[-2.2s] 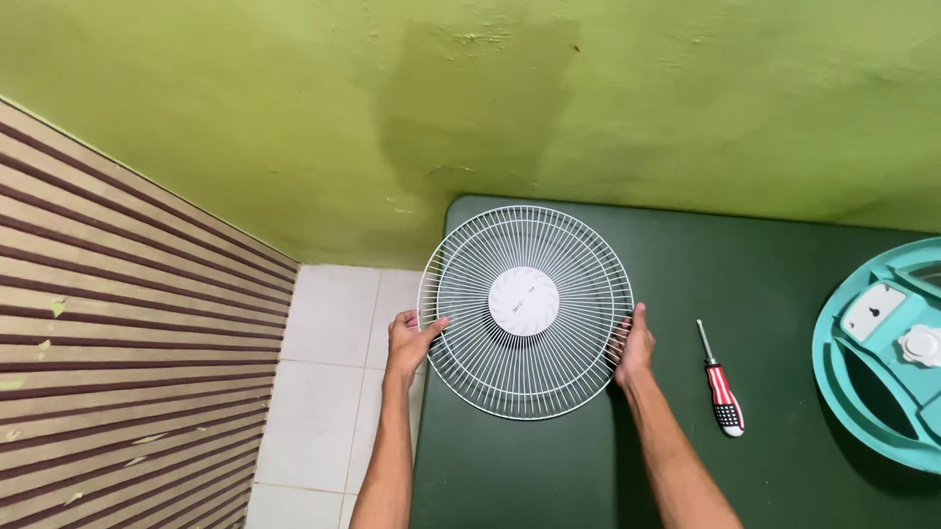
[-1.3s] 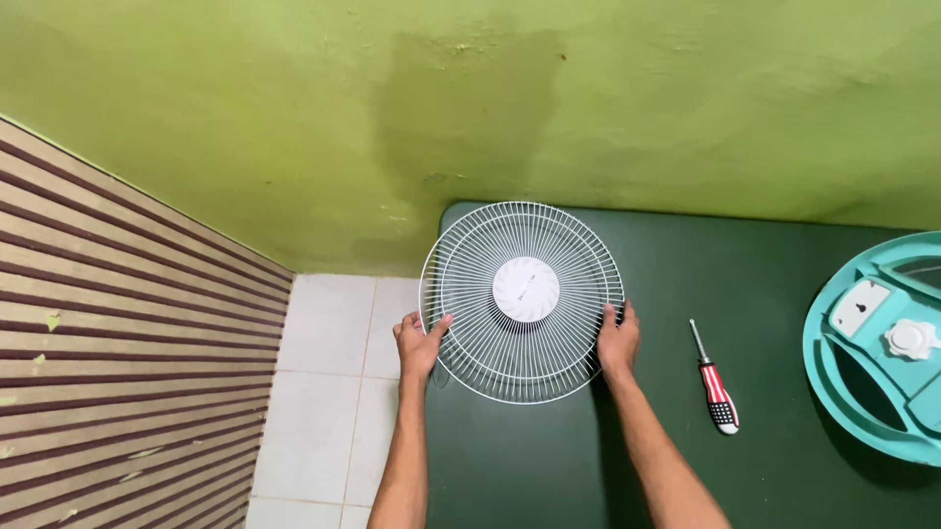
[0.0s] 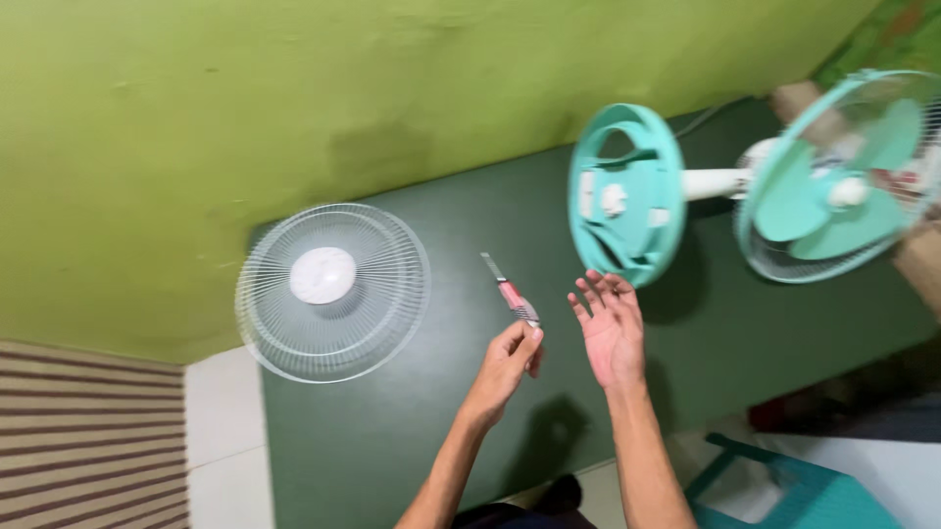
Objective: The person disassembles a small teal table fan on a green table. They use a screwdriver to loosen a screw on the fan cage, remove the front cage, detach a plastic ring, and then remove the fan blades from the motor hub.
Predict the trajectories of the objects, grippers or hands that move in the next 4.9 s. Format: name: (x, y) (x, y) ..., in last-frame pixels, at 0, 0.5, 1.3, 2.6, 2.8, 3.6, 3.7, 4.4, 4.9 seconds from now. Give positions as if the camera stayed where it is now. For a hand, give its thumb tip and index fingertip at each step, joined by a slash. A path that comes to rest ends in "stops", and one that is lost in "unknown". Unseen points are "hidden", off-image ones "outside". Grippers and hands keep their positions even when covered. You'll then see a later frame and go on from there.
teal plastic ring: (850, 176) (850, 176) (850, 176) (868, 159) (862, 162) (859, 165) (862, 165) (872, 173) (848, 203)
left hand: (538, 329)/(539, 351) (767, 322)/(798, 309) (934, 226)/outside (858, 84)/(854, 83) (841, 80)/(834, 87) (837, 91)/(835, 87) (847, 86)/(837, 88) (845, 81)/(833, 92) (862, 107)/(839, 135)
right hand: (616, 297)/(607, 280) (849, 337)/(859, 329) outside outside outside outside outside outside outside

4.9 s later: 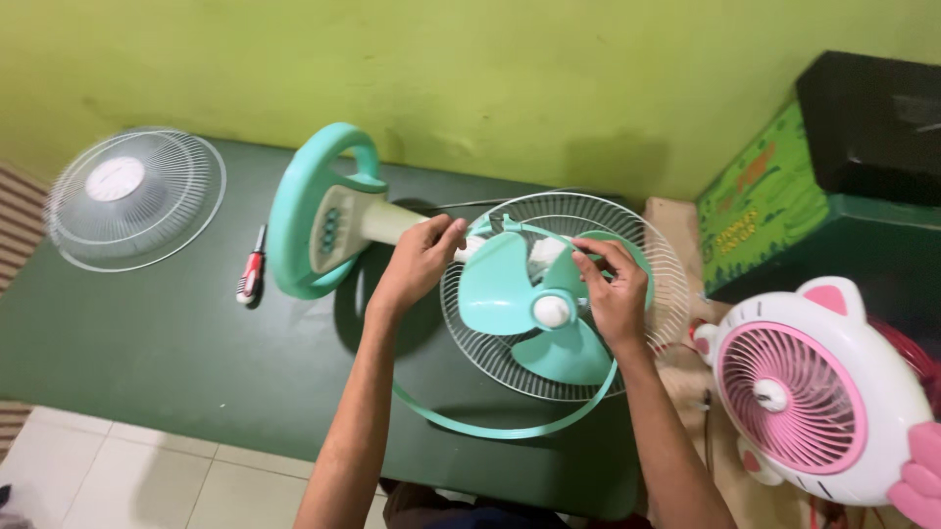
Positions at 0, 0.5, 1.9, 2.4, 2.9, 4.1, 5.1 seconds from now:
teal plastic ring: (504, 329) (277, 345) outside outside outside outside outside
stars-and-stripes screwdriver: (253, 269) (253, 269) (253, 269) (253, 269) (254, 248) (64, 149) outside
left hand: (461, 221)/(454, 244) (210, 257)/(211, 274) outside outside outside outside outside
right hand: (574, 257)/(575, 243) (349, 258)/(346, 244) outside (52, 185)/(58, 187) (244, 271)/(286, 253) (95, 146)/(104, 139) outside/(6, 133)

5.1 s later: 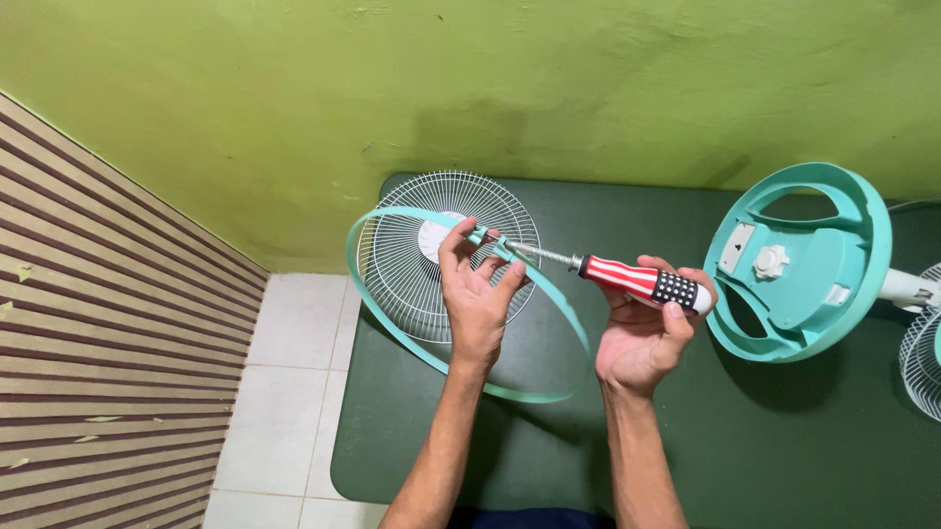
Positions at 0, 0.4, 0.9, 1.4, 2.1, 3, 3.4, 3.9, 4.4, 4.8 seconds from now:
teal plastic ring: (469, 304) (474, 311) (473, 312) (478, 310) (491, 328) (509, 330) (513, 325) (517, 325) stops
stars-and-stripes screwdriver: (617, 275) (601, 272) (601, 256) (626, 259) (644, 278) (669, 279) stops
left hand: (523, 269)/(473, 219) (515, 262)/(477, 216) (492, 247)/(476, 213) (520, 259)/(510, 239) (542, 286)/(534, 271) (561, 290)/(553, 272) (569, 288)/(553, 255) (562, 283)/(547, 265) (563, 283)/(550, 259) (568, 283)/(550, 258)
right hand: (673, 304)/(690, 269) (658, 296)/(668, 260) (669, 267)/(669, 246) (686, 266)/(692, 243) (709, 290)/(717, 265) (732, 282)/(748, 257) (741, 283)/(751, 254) (748, 285)/(749, 256) (734, 291)/(751, 257) (746, 293)/(750, 257)

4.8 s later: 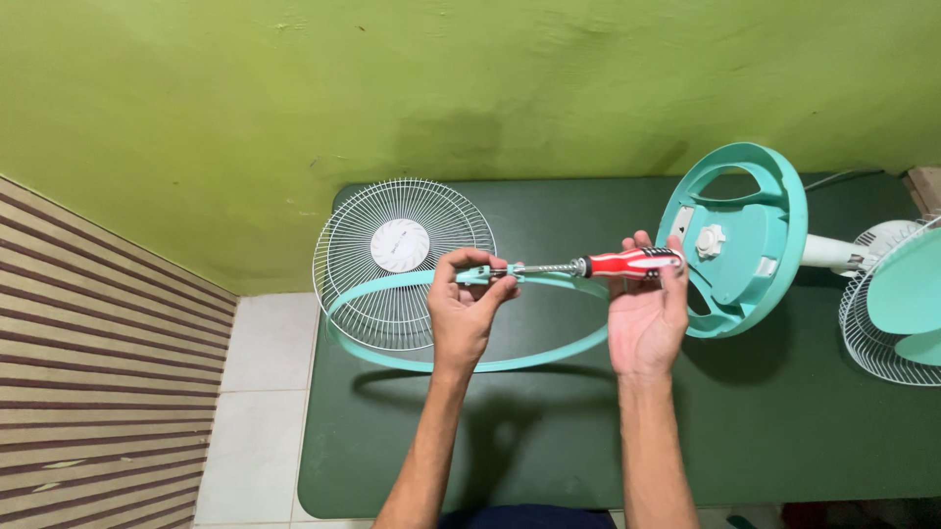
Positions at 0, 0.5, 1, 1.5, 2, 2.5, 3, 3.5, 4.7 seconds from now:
teal plastic ring: (470, 320) (488, 320) (521, 320) (526, 311) (531, 314) (535, 309) (541, 311) (540, 312) (554, 309)
stars-and-stripes screwdriver: (609, 264) (631, 266) (653, 254) (657, 242) (660, 256) (665, 249) (671, 249) (668, 245) (679, 239)
left hand: (509, 278)/(489, 257) (534, 278)/(512, 263) (564, 274)/(542, 260) (575, 268)/(553, 251) (578, 271)/(562, 257) (586, 267)/(570, 252) (589, 268)/(573, 253) (583, 268)/(567, 254) (589, 262)/(575, 249)
right hand: (670, 271)/(673, 239) (698, 260)/(691, 240) (713, 248)/(722, 224) (725, 239)/(718, 222) (729, 249)/(722, 231) (731, 246)/(722, 226) (746, 246)/(726, 229) (738, 244)/(741, 221) (758, 232)/(754, 211)

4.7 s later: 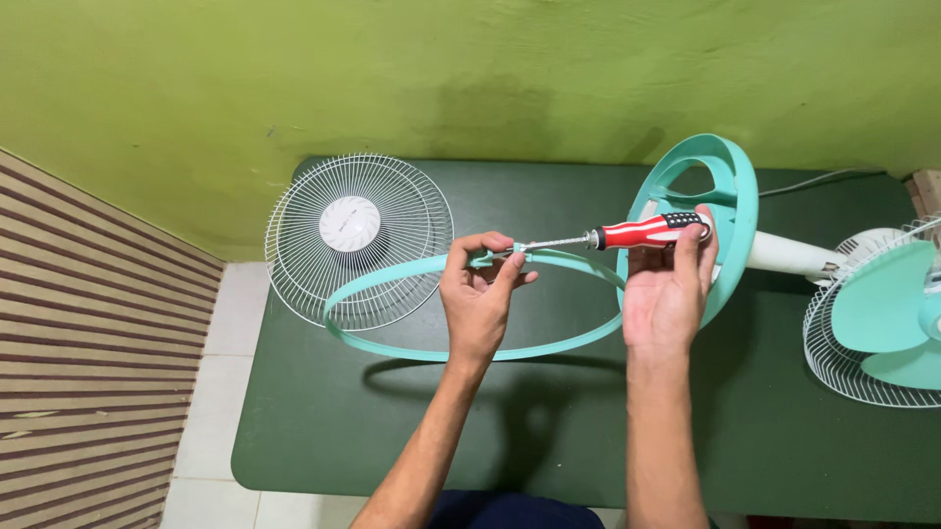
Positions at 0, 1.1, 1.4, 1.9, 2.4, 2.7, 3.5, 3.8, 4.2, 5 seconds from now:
right hand: (702, 233)/(705, 208) (683, 244)/(682, 213) (681, 241)/(680, 212) (678, 241)/(682, 217) (679, 245)/(688, 217) (684, 246)/(690, 218) (685, 243)/(689, 212) (692, 247)/(690, 217) (677, 246)/(691, 214) (688, 245)/(686, 209)

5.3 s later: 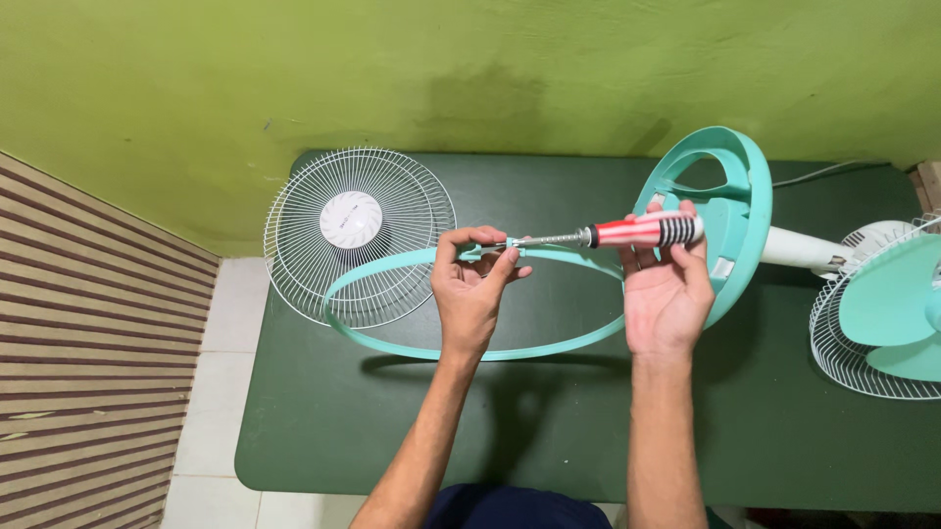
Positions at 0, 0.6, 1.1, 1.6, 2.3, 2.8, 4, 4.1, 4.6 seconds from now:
teal plastic ring: (476, 303) (478, 304) (477, 305) (478, 307) (479, 307) (477, 307) (456, 309) (449, 309) (402, 315)
stars-and-stripes screwdriver: (616, 234) (613, 239) (617, 241) (621, 240) (623, 238) (625, 243) (595, 244) (591, 249) (546, 270)
left hand: (511, 253)/(490, 237) (510, 254)/(489, 238) (509, 253)/(490, 235) (512, 257)/(493, 247) (516, 259)/(496, 247) (516, 259)/(496, 247) (488, 260)/(461, 244) (477, 259)/(449, 243) (420, 271)/(410, 260)
right hand: (686, 240)/(691, 204) (685, 234)/(689, 204) (701, 244)/(698, 209) (696, 241)/(706, 209) (692, 247)/(708, 214) (707, 247)/(705, 216) (664, 253)/(672, 218) (660, 252)/(663, 219) (596, 264)/(626, 242)

